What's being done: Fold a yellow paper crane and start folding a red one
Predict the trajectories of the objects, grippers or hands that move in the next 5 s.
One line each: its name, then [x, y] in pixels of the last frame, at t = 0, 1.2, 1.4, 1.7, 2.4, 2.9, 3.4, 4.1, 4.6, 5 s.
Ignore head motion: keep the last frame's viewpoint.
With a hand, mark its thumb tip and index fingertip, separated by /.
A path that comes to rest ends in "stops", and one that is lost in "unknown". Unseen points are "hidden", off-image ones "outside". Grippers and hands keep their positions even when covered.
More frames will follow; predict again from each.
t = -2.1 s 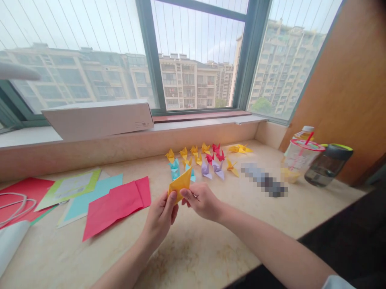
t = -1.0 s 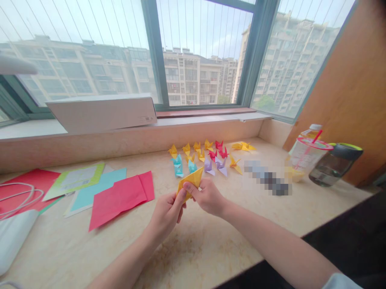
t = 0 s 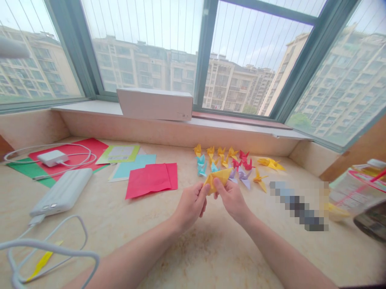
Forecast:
partly folded yellow origami paper: [217, 179] [210, 177] [210, 178] [206, 180] [213, 180] [212, 181] [210, 181] [219, 179] [211, 190] [211, 188]
left hand: [210, 184]/[208, 199] [206, 181]/[209, 177] [206, 180]/[208, 175] [200, 175]/[207, 178] [207, 179]/[213, 177] [207, 180]/[210, 174] [206, 181]/[207, 173] [211, 181]/[211, 172] [213, 182]/[218, 187] [213, 182]/[216, 189]
right hand: [215, 179]/[212, 189] [217, 179]/[215, 170] [217, 180]/[215, 169] [218, 183]/[211, 178] [212, 190]/[209, 192] [220, 180]/[218, 181] [215, 183]/[217, 176] [222, 177]/[220, 175] [217, 181]/[213, 176] [221, 177]/[215, 175]

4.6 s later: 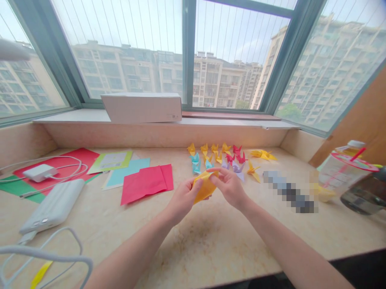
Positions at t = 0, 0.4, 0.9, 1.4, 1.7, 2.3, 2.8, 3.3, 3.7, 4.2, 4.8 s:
partly folded yellow origami paper: [204, 186] [204, 185] [205, 184] [207, 196] [197, 182] [204, 182] [200, 184] [200, 182] [202, 183] [205, 180] [209, 178]
left hand: [205, 178]/[212, 183] [205, 179]/[210, 185] [206, 181]/[210, 186] [209, 185]/[211, 193] [195, 175]/[200, 178] [200, 177]/[203, 184] [195, 174]/[194, 180] [191, 172]/[197, 179] [194, 174]/[197, 181] [194, 175]/[197, 180] [198, 177]/[200, 178]
right hand: [210, 177]/[206, 173] [213, 173]/[207, 172] [213, 171]/[208, 174] [208, 176]/[204, 175] [201, 186]/[205, 172] [203, 184]/[207, 175] [206, 185]/[198, 177] [209, 184]/[200, 177] [209, 185]/[199, 180] [209, 178]/[210, 166] [212, 174]/[209, 171]

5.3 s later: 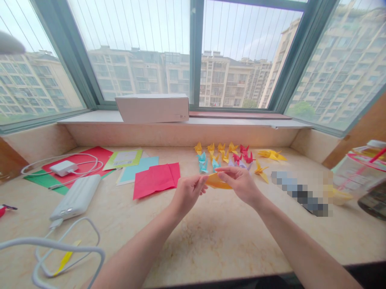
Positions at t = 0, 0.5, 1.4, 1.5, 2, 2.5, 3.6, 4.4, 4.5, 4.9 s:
partly folded yellow origami paper: [218, 181] [214, 174] [222, 171] [222, 171] [223, 171] [215, 164] [211, 179] [213, 179] [213, 177] [213, 170]
left hand: [208, 177]/[208, 189] [203, 170]/[208, 188] [212, 180]/[213, 188] [212, 180]/[214, 188] [211, 179]/[211, 191] [196, 165]/[200, 169] [212, 180]/[206, 167] [210, 183]/[215, 184] [209, 182]/[215, 181] [210, 180]/[206, 167]
right hand: [219, 175]/[215, 171] [221, 174]/[219, 171] [234, 160]/[231, 159] [235, 159]/[231, 159] [239, 157]/[233, 159] [233, 162]/[229, 160] [214, 180]/[216, 175] [219, 177]/[217, 171] [218, 177]/[218, 169] [218, 176]/[219, 163]

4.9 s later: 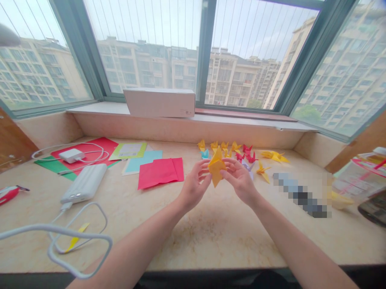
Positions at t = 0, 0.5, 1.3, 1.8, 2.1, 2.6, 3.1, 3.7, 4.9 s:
partly folded yellow origami paper: [217, 166] [215, 170] [215, 170] [213, 167] [214, 168] [215, 167] [210, 165] [210, 169] [216, 179]
left hand: [213, 175]/[210, 162] [209, 171]/[208, 166] [214, 172]/[214, 170] [214, 174]/[211, 168] [208, 167]/[212, 166] [215, 172]/[213, 168] [205, 164]/[206, 162] [211, 169]/[212, 164] [219, 182]/[221, 183]
right hand: [222, 172]/[223, 159] [219, 175]/[217, 172] [220, 174]/[217, 165] [220, 172]/[224, 157] [220, 171]/[217, 168] [218, 174]/[213, 167] [219, 175]/[214, 168] [217, 178]/[212, 175] [221, 178]/[218, 177]

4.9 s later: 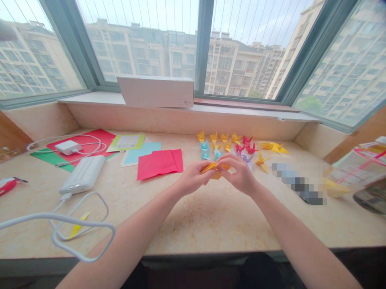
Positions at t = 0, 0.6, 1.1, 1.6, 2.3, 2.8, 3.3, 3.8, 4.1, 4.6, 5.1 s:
partly folded yellow origami paper: [215, 169] [218, 176] [220, 174] [219, 173] [214, 167] [210, 159] [211, 164] [210, 164] [207, 164] [204, 162] [205, 162]
left hand: [217, 172]/[219, 173] [219, 177]/[220, 181] [218, 170]/[221, 179] [217, 170]/[217, 178] [214, 166]/[214, 168] [211, 160]/[208, 158] [218, 167]/[218, 161] [217, 166]/[218, 163] [213, 164]/[215, 163] [210, 162]/[212, 160] [210, 161]/[213, 161]
right hand: [220, 168]/[216, 167] [221, 172]/[218, 176] [222, 171]/[218, 170] [221, 167]/[217, 163] [221, 166]/[217, 159] [216, 165]/[218, 152] [218, 163]/[215, 159] [219, 163]/[216, 162] [217, 166]/[213, 164] [217, 165]/[215, 163] [215, 169]/[211, 169]

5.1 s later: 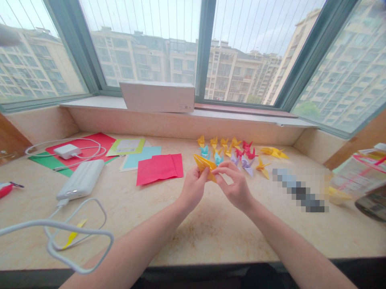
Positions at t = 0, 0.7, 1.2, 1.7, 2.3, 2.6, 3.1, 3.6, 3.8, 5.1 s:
partly folded yellow origami paper: [206, 168] [211, 171] [211, 169] [211, 169] [212, 170] [209, 171] [205, 171] [205, 171] [205, 171] [215, 166]
left hand: [212, 167]/[214, 166] [216, 170]/[218, 171] [214, 168]/[215, 167] [215, 169]/[216, 166] [218, 173]/[218, 170] [219, 173]/[218, 169] [212, 167]/[215, 168] [213, 167]/[216, 169] [212, 167]/[215, 169] [216, 170]/[214, 173]
right hand: [217, 174]/[213, 174] [219, 172]/[217, 166] [219, 167]/[217, 163] [217, 168]/[214, 166] [220, 167]/[219, 166] [220, 169]/[218, 169] [218, 176]/[210, 171] [219, 180]/[208, 177] [218, 179]/[209, 177] [218, 168]/[214, 168]

